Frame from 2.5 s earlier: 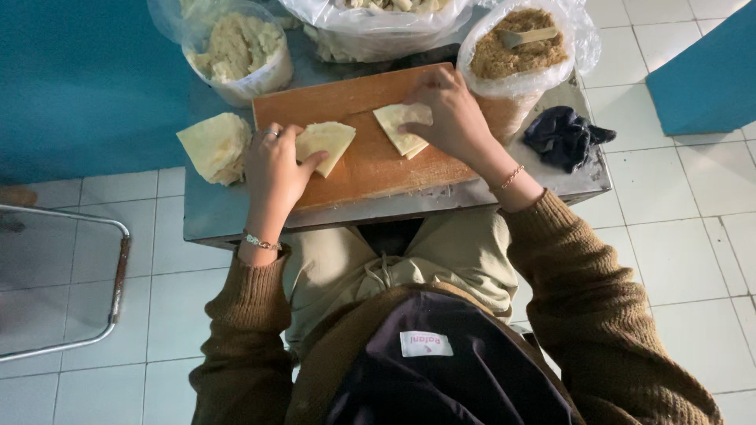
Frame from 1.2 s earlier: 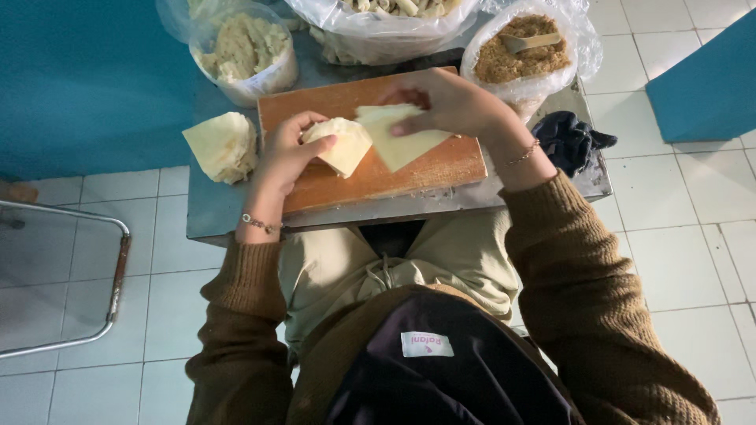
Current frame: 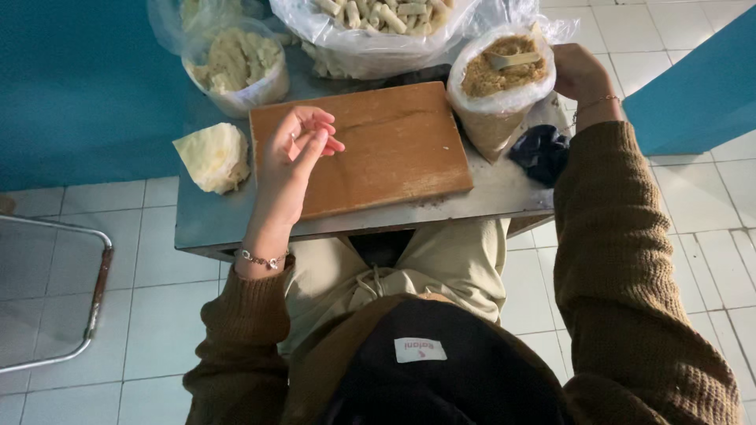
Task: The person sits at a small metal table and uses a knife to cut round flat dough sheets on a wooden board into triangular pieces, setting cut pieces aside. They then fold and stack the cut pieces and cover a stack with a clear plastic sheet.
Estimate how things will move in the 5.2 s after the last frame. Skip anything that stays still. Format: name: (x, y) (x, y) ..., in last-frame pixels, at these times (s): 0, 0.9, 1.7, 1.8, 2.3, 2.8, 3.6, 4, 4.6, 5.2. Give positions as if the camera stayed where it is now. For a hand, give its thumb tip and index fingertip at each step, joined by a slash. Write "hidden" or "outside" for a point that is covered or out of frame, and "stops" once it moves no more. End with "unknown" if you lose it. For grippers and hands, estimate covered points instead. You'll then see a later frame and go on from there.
stack of triangular dough sheets: hidden (450, 48) (424, 168) (401, 157) (363, 144) (359, 143) outside (479, 27) stops
clear plastic bag: (553, 29) (308, 97) (386, 125) (372, 126) (373, 153) (359, 147) (610, 24) outside (517, 13) (517, 13)
small stack of dough wedges: (211, 153) (211, 153) (211, 153) (211, 153) (211, 153) (211, 153) (211, 153) (211, 153) (226, 154) (259, 139)
left hand: (326, 132)/(331, 126) (306, 150)/(297, 150) (488, 236)/(478, 226) (491, 238)/(482, 227) (384, 237)/(393, 165) (368, 209)/(382, 162) (343, 194)/(332, 170) (225, 166)/(190, 143) (231, 155)/(211, 135) (264, 166)/(256, 149)
right hand: (521, 36)/(509, 46) (465, 46)/(438, 3) (439, 195)/(456, 151) (405, 178)/(417, 132) (435, 195)/(418, 172) (384, 154)/(394, 120) outside (469, 12)/outside (590, 55)/outside (378, 150)/(349, 157)

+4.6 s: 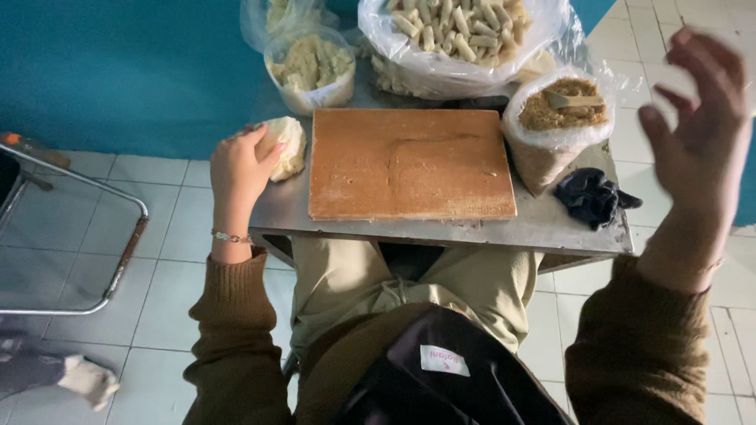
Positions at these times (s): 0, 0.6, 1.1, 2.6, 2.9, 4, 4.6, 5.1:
small stack of dough wedges: (281, 144) (320, 135) (405, 184) (395, 187) (395, 195) (392, 195) stops
left hand: (281, 146)/(266, 125) (312, 161)/(308, 144) (366, 191)/(400, 172) (381, 234)/(376, 177) (390, 228)/(388, 188) (355, 204)/(382, 188) (368, 213)/(378, 185) (371, 216)/(371, 178)
right hand: (650, 108)/(673, 51) (421, 164)/(391, 167) (408, 178)/(405, 165) (402, 218)/(404, 208) (397, 225)/(401, 216) (419, 207)/(421, 198) (400, 217)/(398, 203) (397, 216)/(400, 206)

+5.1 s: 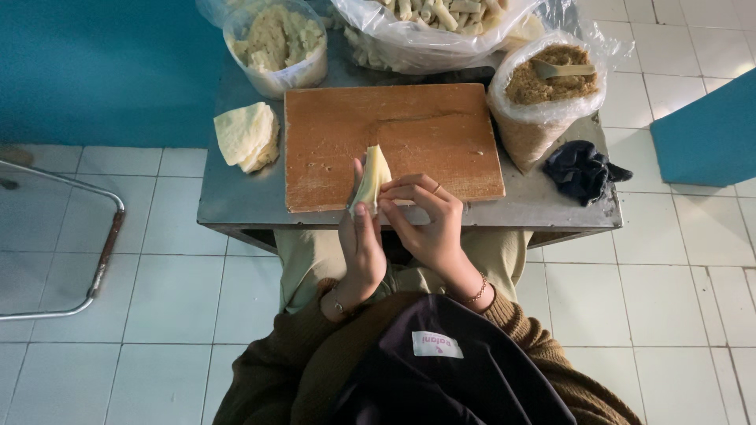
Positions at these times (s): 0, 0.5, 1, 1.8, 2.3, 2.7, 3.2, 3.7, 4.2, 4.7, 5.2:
small stack of dough wedges: (372, 181) (373, 182) (355, 177) stops
thin triangular dough sheet: hidden (407, 178) (449, 165) (405, 197) (401, 199) (397, 203) (398, 207) (388, 194) (400, 194) (400, 204) (420, 184)
left hand: (356, 204)/(354, 163) (342, 185)/(367, 161) (357, 176)/(315, 142) (398, 214)/(395, 198) (368, 194)/(369, 190) (391, 200)/(385, 190) (375, 195)/(368, 196) (366, 192)/(353, 186) (356, 201)/(331, 184) (379, 194)/(373, 183) (335, 192)/(329, 173)
right hand: (383, 202)/(386, 192) (425, 171)/(421, 172) (480, 155)/(469, 156) (410, 210)/(405, 201) (420, 194)/(416, 190) (408, 204)/(399, 200) (417, 204)/(405, 199) (397, 198)/(392, 186) (426, 187)/(428, 181) (404, 205)/(395, 192) (445, 175)/(437, 197)

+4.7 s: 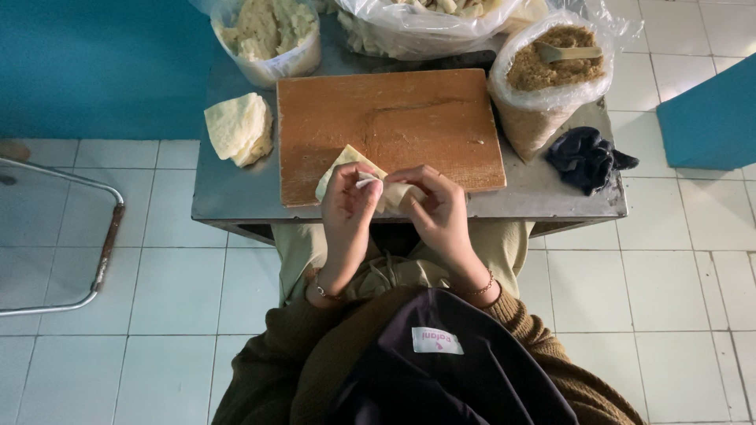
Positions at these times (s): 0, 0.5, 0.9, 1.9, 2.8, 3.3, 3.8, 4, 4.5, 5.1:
thin triangular dough sheet: (399, 196) (419, 175) (409, 186) (409, 195) (452, 178) (446, 179) (446, 166) (450, 163) (405, 190) (439, 159)
torn dough scrap: (367, 181) (348, 179) (377, 184) (386, 190) (378, 195) hidden hidden hidden hidden hidden
left hand: (377, 186)/(371, 174) (332, 185)/(325, 165) (389, 193)/(377, 175) (397, 192)/(383, 205) (389, 195)/(371, 214) unknown
right hand: (403, 197)/(394, 184) (445, 165)/(436, 187) (416, 184)/(413, 189) (416, 186)/(408, 177) (461, 159)/(457, 157) (460, 158)/(458, 159) (458, 158)/(456, 155) (441, 153)/(439, 148) (426, 173)/(424, 151) (465, 157)/(475, 156)

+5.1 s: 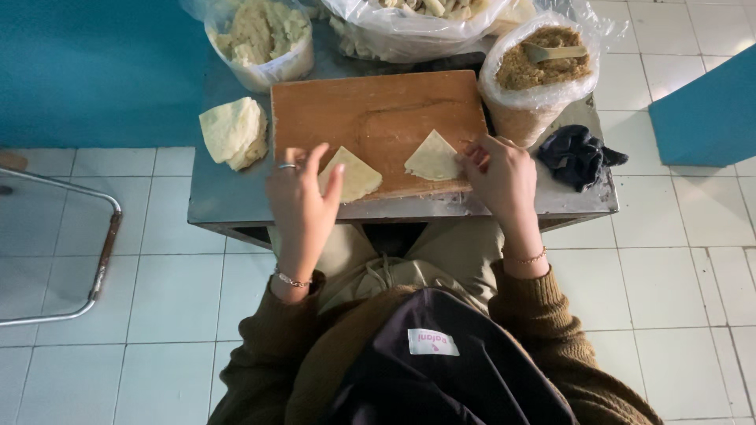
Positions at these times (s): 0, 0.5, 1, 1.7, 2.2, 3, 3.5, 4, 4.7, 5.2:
small stack of dough wedges: (351, 176) (351, 175) (352, 173) (352, 172) (352, 172) (369, 180) (371, 190) (376, 194) (362, 199) (319, 165)
thin triangular dough sheet: (433, 159) (432, 161) (461, 165) (462, 166) (461, 165) stops
thin triangular dough sheet: hidden hidden hidden hidden hidden hidden hidden hidden (408, 196) (440, 174)
thin ragged dough sheet: hidden hidden hidden hidden hidden hidden hidden hidden (417, 190) (449, 167)
left hand: (342, 165)/(325, 145) (352, 180)/(324, 169) (353, 180)/(329, 164) (352, 177)/(332, 157) (349, 173)/(334, 152) (380, 204)/(361, 160) (376, 204)/(365, 171) (377, 209)/(366, 181) (354, 207)/(334, 183) (310, 164)/(303, 150)
right hand: (459, 157)/(469, 156) (453, 167)/(465, 160) (478, 176)/(494, 156) (553, 131)/(553, 126) (486, 168)/(496, 162) (391, 196)/(389, 186) (400, 203)/(394, 198) (384, 219)/(394, 189) (434, 186)/(433, 182) (466, 163)/(470, 157)

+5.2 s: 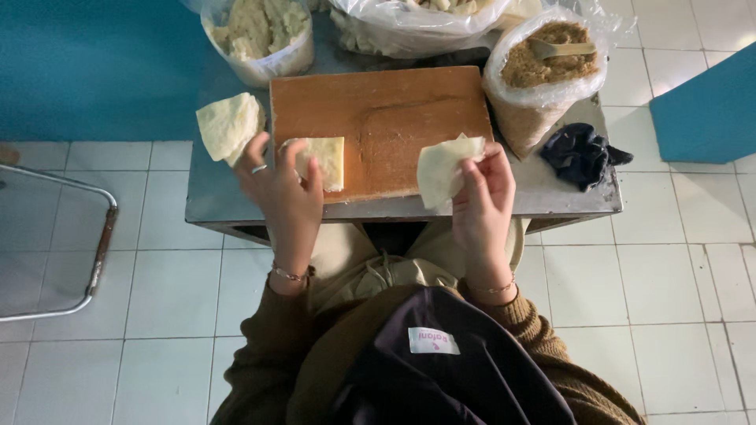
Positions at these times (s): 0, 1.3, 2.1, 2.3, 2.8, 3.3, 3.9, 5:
thin triangular dough sheet: (442, 172) (383, 196) (384, 192) (388, 190) (394, 186) (403, 176) (396, 166) (392, 166)
thin ragged dough sheet: (451, 165) (406, 199) (427, 182) (437, 179) (509, 165) (522, 166) (511, 161) (432, 116)
left hand: (309, 162)/(302, 147) (383, 212)/(380, 206) (352, 188)/(355, 183) (353, 184)/(355, 178) (369, 177)/(366, 174) (388, 164)/(375, 137) (375, 155)/(376, 148) (290, 154)/(279, 143)
right hand: (469, 161)/(473, 155) (428, 193)/(424, 194) (444, 177)/(469, 155) (457, 172)/(482, 152) (522, 161)/(548, 148) (528, 162)/(559, 153) (517, 152)/(551, 139) (456, 111)/(462, 111)

